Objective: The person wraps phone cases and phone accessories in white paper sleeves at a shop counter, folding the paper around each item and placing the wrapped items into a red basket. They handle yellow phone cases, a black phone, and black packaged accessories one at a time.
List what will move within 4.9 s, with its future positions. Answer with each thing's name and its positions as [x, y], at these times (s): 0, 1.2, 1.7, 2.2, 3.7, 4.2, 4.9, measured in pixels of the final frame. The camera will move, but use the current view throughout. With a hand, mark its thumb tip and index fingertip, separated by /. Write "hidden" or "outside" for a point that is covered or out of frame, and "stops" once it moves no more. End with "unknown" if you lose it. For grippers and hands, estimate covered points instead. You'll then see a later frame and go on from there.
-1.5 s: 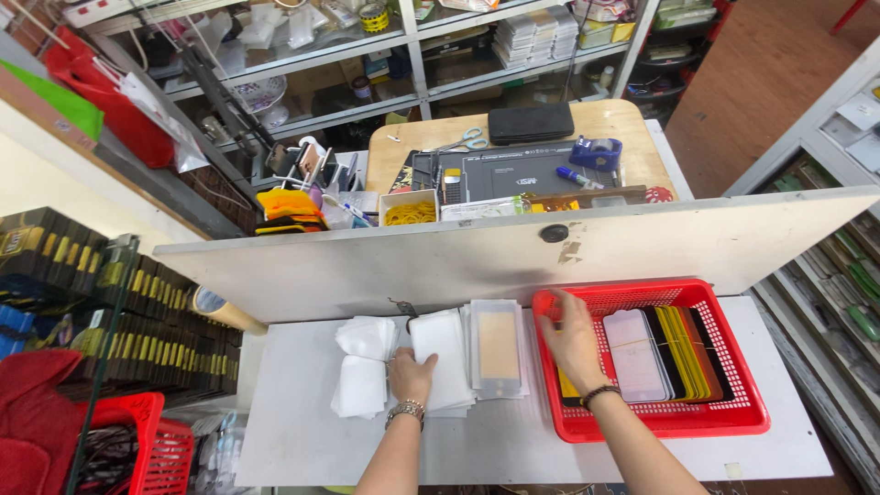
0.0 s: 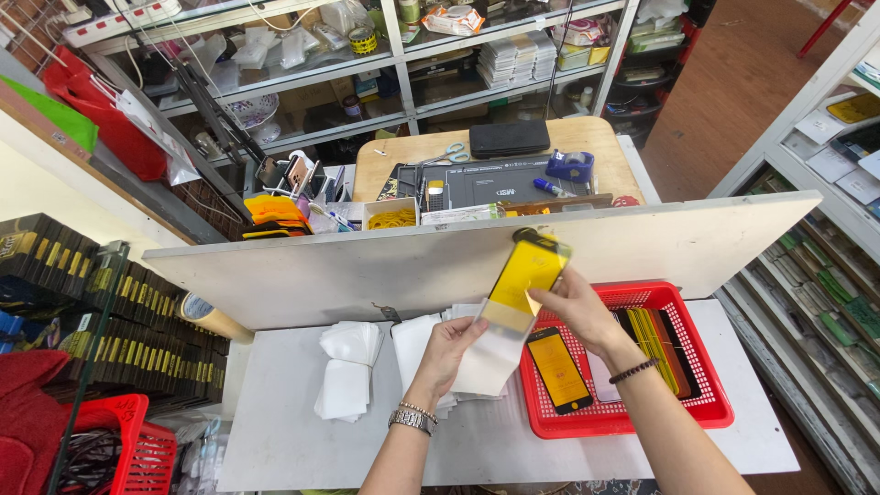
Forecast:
yellow screen protector: [524, 286] [467, 355] [467, 355] [467, 355] hidden hidden hidden
yellow screen protector: [558, 370] [579, 351] [538, 234] [515, 261] [467, 349] hidden hidden
white sleeve: [492, 351] [467, 355] [467, 355] [467, 355] hidden hidden hidden
white sleeve: hidden [414, 361] [456, 338] [456, 337] [468, 350] hidden hidden
bundle of sleeved yellow protectors: [476, 354] [476, 354] [476, 354] [476, 354] [470, 351] [465, 352] [482, 337]
left hand: [485, 323]/[495, 325] [409, 351]/[393, 350] [454, 317]/[462, 330] [456, 322]/[464, 321] [453, 323]/[441, 322] [451, 337]/[460, 341] [467, 358]/[469, 320]
right hand: [533, 291]/[532, 264] [572, 348]/[580, 329] [549, 251]/[544, 228] [526, 273]/[518, 252] [466, 341]/[505, 295] [457, 360]/[496, 326] [486, 349]/[501, 307]

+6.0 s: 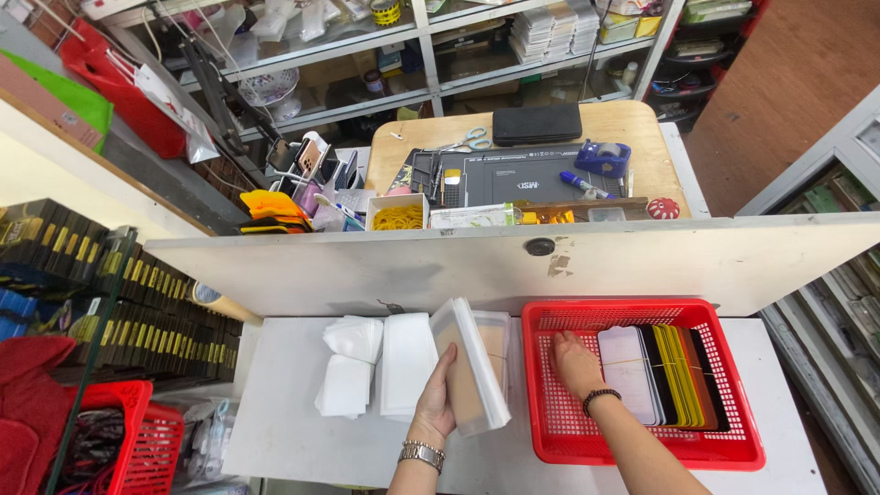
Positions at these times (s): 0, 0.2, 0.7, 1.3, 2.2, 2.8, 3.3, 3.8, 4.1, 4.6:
banded bundle of white sleeves: [349, 364] [349, 364] [349, 364] [349, 364] [349, 364] [349, 364] [349, 364] [349, 364] [353, 344] [425, 353]
loose stack of white sleeves: [406, 364] [406, 364] [406, 364] [406, 364] [406, 364] [406, 364] [406, 364] [406, 364] [406, 364] [463, 357]
bundle of sleeved yellow protectors: [469, 367] [487, 370] [492, 361] [452, 363] [495, 353] [477, 357] [481, 367] [394, 343] [282, 349] [348, 359]
bundle of sleeved yellow protectors: [494, 351] [494, 351] [494, 351] [494, 351] [494, 351] [494, 351] [476, 378] [389, 353] [280, 354] [352, 365]
thin rubber band: hidden [540, 346] [527, 325] hidden hidden hidden hidden hidden hidden hidden
left hand: [451, 344]/[473, 344] [474, 348]/[499, 348] [477, 339]/[497, 333] [457, 338]/[460, 329] [432, 358]/[381, 346] [443, 347]/[412, 311] [494, 345]/[466, 348] [398, 329]/[380, 324] [282, 335]/[282, 335] [359, 337]/[349, 340]
right hand: [544, 339]/[550, 330] [531, 329]/[532, 333] [578, 296]/[560, 305] [508, 337]/[507, 327] [479, 355]/[515, 323] [475, 368]/[511, 327] [480, 359]/[477, 370] [446, 356]/[445, 338] [299, 400]/[290, 364] [386, 393]/[396, 370]

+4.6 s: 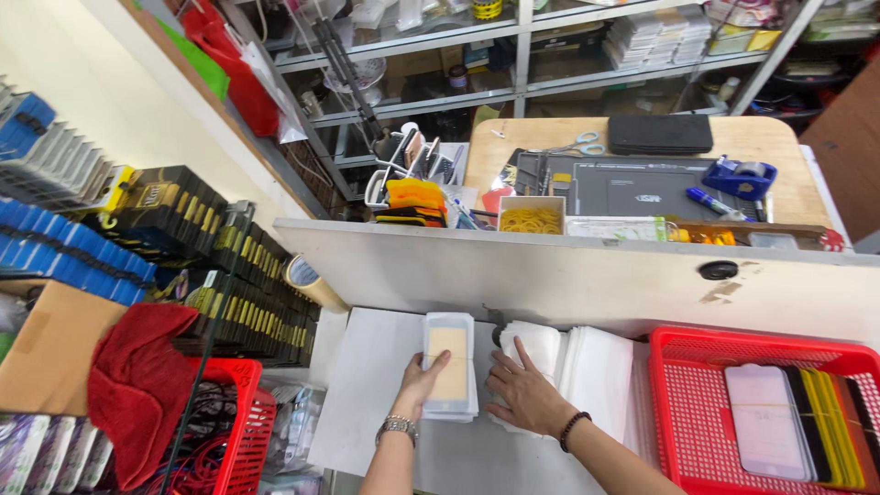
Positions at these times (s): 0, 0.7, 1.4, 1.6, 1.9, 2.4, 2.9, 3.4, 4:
banded bundle of white sleeves: [529, 368] [514, 369] [480, 367] [473, 363] [478, 373] stops
loose stack of white sleeves: [595, 382] [570, 387] [536, 375] [528, 374] [537, 378] stops
stack of black-framed screen protectors: [766, 421] [766, 421] [766, 421] [766, 421] [766, 421] [759, 428] [717, 415] [736, 411] [661, 429]
black-framed protector with animal logo: hidden hidden hidden hidden hidden hidden hidden [703, 403] [628, 417]
left hand: [457, 342]/[436, 343] [542, 394]/[505, 332] [509, 394]/[489, 347] [503, 393]/[481, 348] [606, 382]/[592, 343] [747, 398]/[746, 398] [735, 405]/[716, 397] [714, 406]/[718, 393] [648, 419]/[649, 425]
right hand: [482, 405]/[490, 381] [559, 380]/[594, 360] [529, 383]/[557, 339] [523, 380]/[551, 339] [719, 371]/[742, 360] [749, 420]/[795, 394] [705, 435]/[706, 410] [735, 410]/[748, 386] [739, 345]/[727, 351]

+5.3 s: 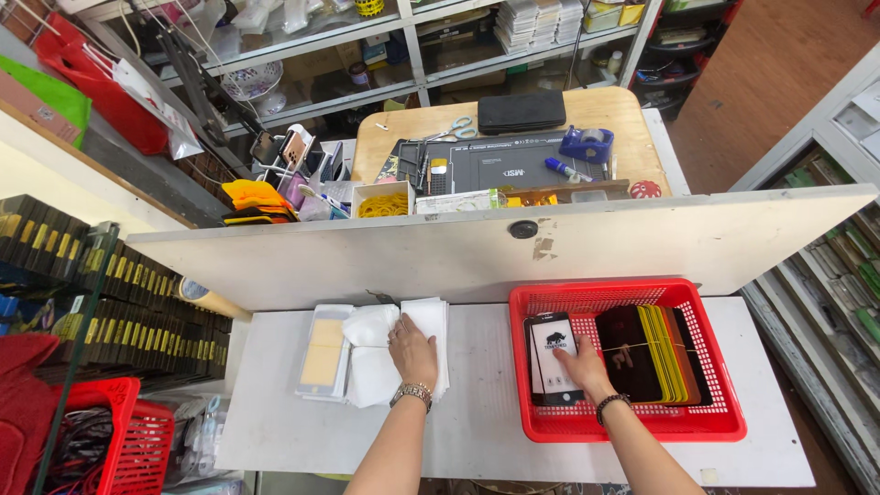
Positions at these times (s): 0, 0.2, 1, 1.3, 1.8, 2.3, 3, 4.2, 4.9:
loose stack of white sleeves: [425, 344] [429, 348] [418, 352] [409, 369] [409, 369] [409, 369] [428, 349] [421, 346] [421, 346]
black-framed protector with animal logo: [555, 356] [557, 357] [548, 319] [527, 277] [513, 283] [458, 347] [476, 362] [476, 362] hidden
white sleeve: hidden hidden [420, 332] [431, 336] [462, 350] [460, 344] [476, 362] [476, 362] hidden
black-framed protector marked 6: hidden hidden [545, 372] [545, 372] [545, 372] [545, 372] [545, 372] [564, 269] [494, 311]
white sleeve: hidden hidden hidden hidden hidden hidden [426, 343] [481, 339] [483, 366]
left hand: [435, 331]/[400, 305] [437, 337]/[404, 308] [401, 321]/[380, 282] [438, 311]/[430, 312] [467, 319]/[449, 342] [449, 284]/[460, 285] [426, 335]/[420, 331] [498, 330]/[496, 330] [486, 323]/[494, 326]
right hand: [549, 343]/[562, 334] [555, 342]/[573, 319] [554, 317]/[556, 301] [538, 279]/[539, 268] [525, 286]/[526, 267] [460, 339]/[463, 286] [456, 363]/[471, 348] [579, 280]/[587, 257] [521, 263]/[522, 246]

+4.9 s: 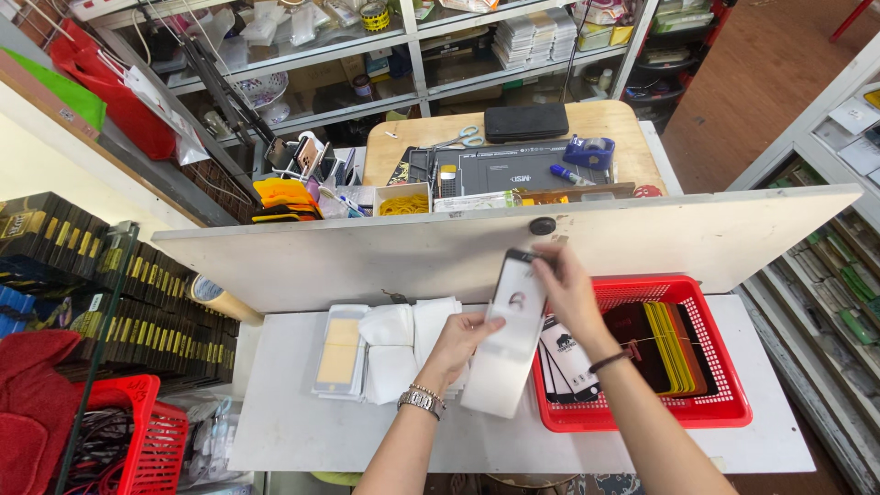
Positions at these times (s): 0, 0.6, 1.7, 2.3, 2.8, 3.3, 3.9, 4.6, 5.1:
black-framed protector marked 6: [513, 305] [490, 357] [490, 357] [490, 357] [490, 357] hidden hidden hidden hidden
black-framed protector with animal logo: [571, 355] [571, 355] [524, 321] [523, 311] [556, 260] [511, 311] [492, 354] [492, 354] hidden
white sleeve: hidden [442, 340] [441, 342] [488, 346] [488, 331] [496, 358] [492, 354] [492, 354] hidden
black-framed white screen protector: hidden hidden hidden [565, 362] [565, 362] [565, 362] [565, 362] [586, 283] [557, 276]
white sleeve: hidden hidden hidden hidden hidden hidden [442, 343] [481, 340] [483, 344]
left hand: [500, 320]/[507, 324] [462, 350]/[430, 319] [453, 346]/[440, 340] [480, 308]/[487, 313] [496, 312]/[501, 310] [496, 318]/[503, 323] [455, 340]/[419, 318] [486, 317]/[476, 327] [491, 320]/[494, 327]
right hand: [533, 263]/[533, 246] [544, 326]/[559, 300] [527, 323]/[521, 312] [531, 310]/[525, 294] [555, 271]/[558, 250] [530, 272]/[528, 254] [543, 324]/[565, 299] [591, 298]/[597, 283] [561, 291]/[565, 272]

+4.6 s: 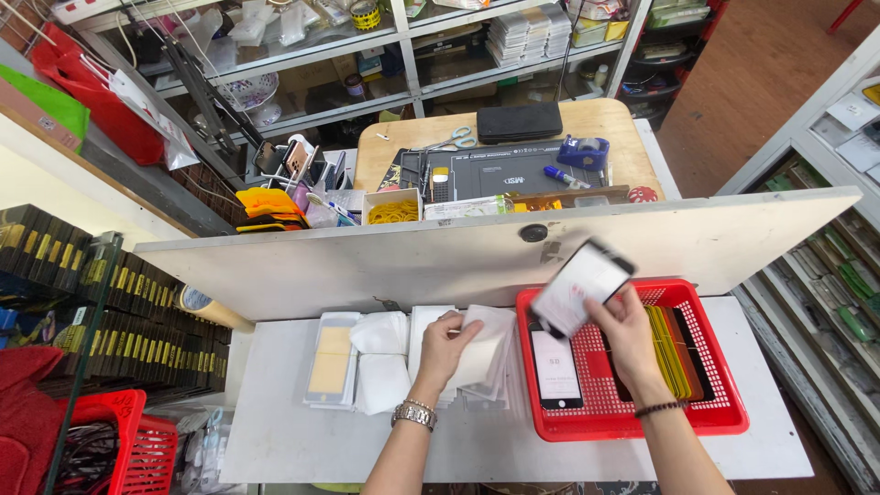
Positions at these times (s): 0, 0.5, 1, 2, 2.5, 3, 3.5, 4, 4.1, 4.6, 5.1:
black-framed white screen protector: [582, 287] [551, 282] [492, 353] [496, 364] [496, 364] hidden hidden hidden hidden hidden hidden
white sleeve: [476, 346] [477, 351] [489, 360] [496, 364] [496, 364] hidden hidden hidden hidden hidden hidden
black-framed white screen protector: [555, 366] [555, 366] [555, 366] [561, 360] [596, 261] [538, 295] [503, 349] [487, 370] [487, 354] [482, 364] [482, 364]
white sleeve: hidden hidden hidden [434, 347] [497, 331] [501, 355] [494, 357] [487, 370] [487, 354] [482, 364] [482, 364]
black-framed white screen protector: hidden hidden hidden hidden [561, 364] [561, 364] [561, 364] [561, 364] [561, 364] [557, 365] [601, 287]
white sleeve: hidden hidden hidden hidden hidden hidden hidden hidden [436, 348] [435, 351] [490, 332]
left hand: [480, 323]/[471, 333] [486, 326]/[489, 333] [491, 318]/[499, 324] [433, 331]/[422, 318] [499, 334]/[499, 332] [495, 334]/[502, 334] [488, 334]/[489, 332] [472, 319]/[471, 323] [457, 320]/[432, 317] [438, 339]/[424, 333] [491, 326]/[493, 324]
right hand: [587, 302]/[593, 287] [556, 296]/[560, 276] [514, 311]/[519, 288] [558, 355]/[581, 342] [595, 277]/[596, 254] [544, 305]/[544, 283] [533, 329]/[542, 302] [500, 365]/[506, 313] [497, 350]/[506, 299] [547, 371]/[582, 341] [595, 299]/[599, 283]

